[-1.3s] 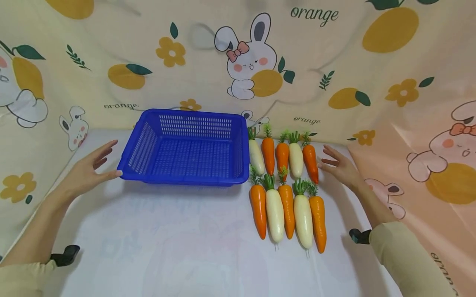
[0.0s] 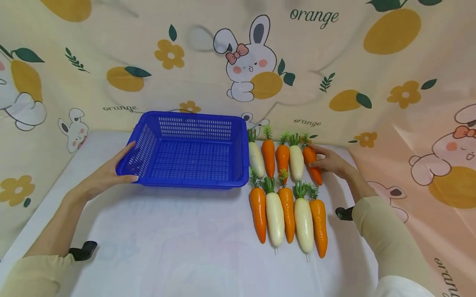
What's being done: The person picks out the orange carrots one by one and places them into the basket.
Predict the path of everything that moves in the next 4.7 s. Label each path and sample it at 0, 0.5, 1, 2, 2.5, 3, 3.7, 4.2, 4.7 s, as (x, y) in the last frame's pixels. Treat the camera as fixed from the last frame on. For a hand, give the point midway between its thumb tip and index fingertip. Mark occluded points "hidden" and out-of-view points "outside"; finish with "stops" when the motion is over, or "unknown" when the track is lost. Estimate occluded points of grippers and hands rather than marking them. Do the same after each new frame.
orange carrot: (312, 164) (313, 161) (308, 156) (257, 144) (227, 143) (199, 146) (173, 153) (164, 158) (160, 159)
right hand: (312, 154) (314, 151) (311, 145) (259, 131) (227, 130) (199, 136) (174, 145) (165, 151) (170, 148)

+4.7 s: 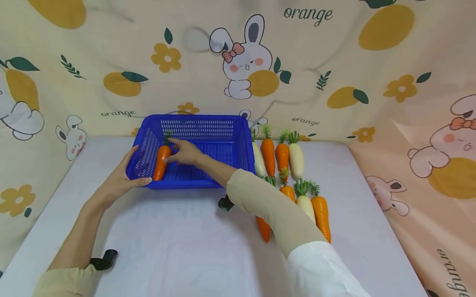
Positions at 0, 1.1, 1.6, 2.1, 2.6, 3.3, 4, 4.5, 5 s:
light orange carrot: (321, 218) (321, 218) (321, 218) (321, 218) (321, 218) (321, 222) (323, 222) (323, 207) (306, 188)
right hand: (170, 150) (223, 153) (262, 161) (294, 174) (319, 187) (327, 203) (321, 204) (326, 188) (311, 169)

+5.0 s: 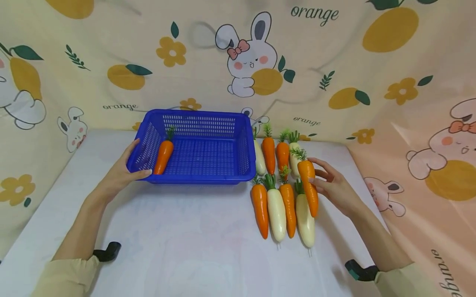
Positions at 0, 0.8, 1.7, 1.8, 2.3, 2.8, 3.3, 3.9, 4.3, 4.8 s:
light orange carrot: (309, 186) (266, 156) (212, 143) (208, 144) (186, 151) (177, 156) (176, 157) (185, 156) stops
right hand: (312, 168) (267, 141) (213, 130) (208, 132) (187, 141) (178, 149) (181, 148) (199, 142) (219, 142) (252, 149)

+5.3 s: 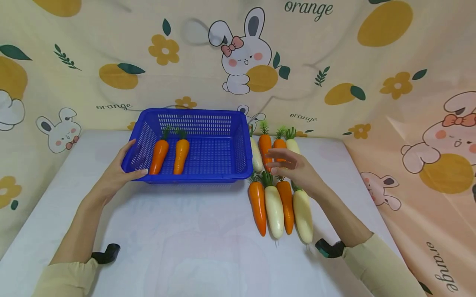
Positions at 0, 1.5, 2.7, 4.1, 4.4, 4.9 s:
light orange carrot: (286, 205) (287, 206) (270, 165) (189, 156) stops
white radish: (303, 216) (319, 207) (321, 214) stops
right hand: (274, 161) (288, 189) (276, 151) (192, 146) (191, 146) (213, 133)

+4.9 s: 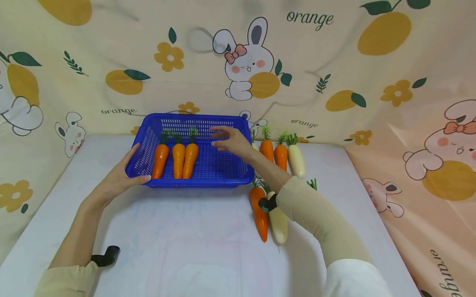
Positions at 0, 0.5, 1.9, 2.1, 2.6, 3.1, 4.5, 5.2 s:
orange carrot: (281, 158) (281, 158) (278, 161) (280, 160) (282, 156) (268, 142) (204, 158) (202, 159)
right hand: (216, 137) (256, 134) (282, 150) (283, 149) (286, 144) (272, 132) (204, 149) (206, 149)

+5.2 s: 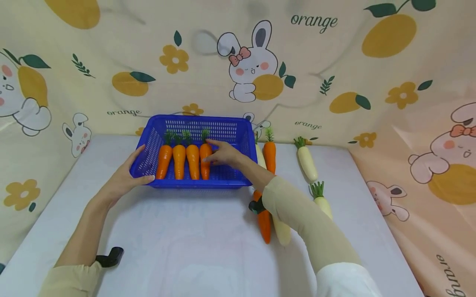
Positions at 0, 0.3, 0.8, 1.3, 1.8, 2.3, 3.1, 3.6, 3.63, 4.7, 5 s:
orange carrot: (270, 157) (270, 157) (270, 157) (270, 157) (270, 157) (270, 157) (273, 151) (261, 145) (259, 145) (218, 156) (221, 157)
right hand: (210, 150) (218, 143) (249, 134) (272, 140) (278, 148) (272, 149) (277, 143) (263, 135) (261, 135) (222, 149) (224, 150)

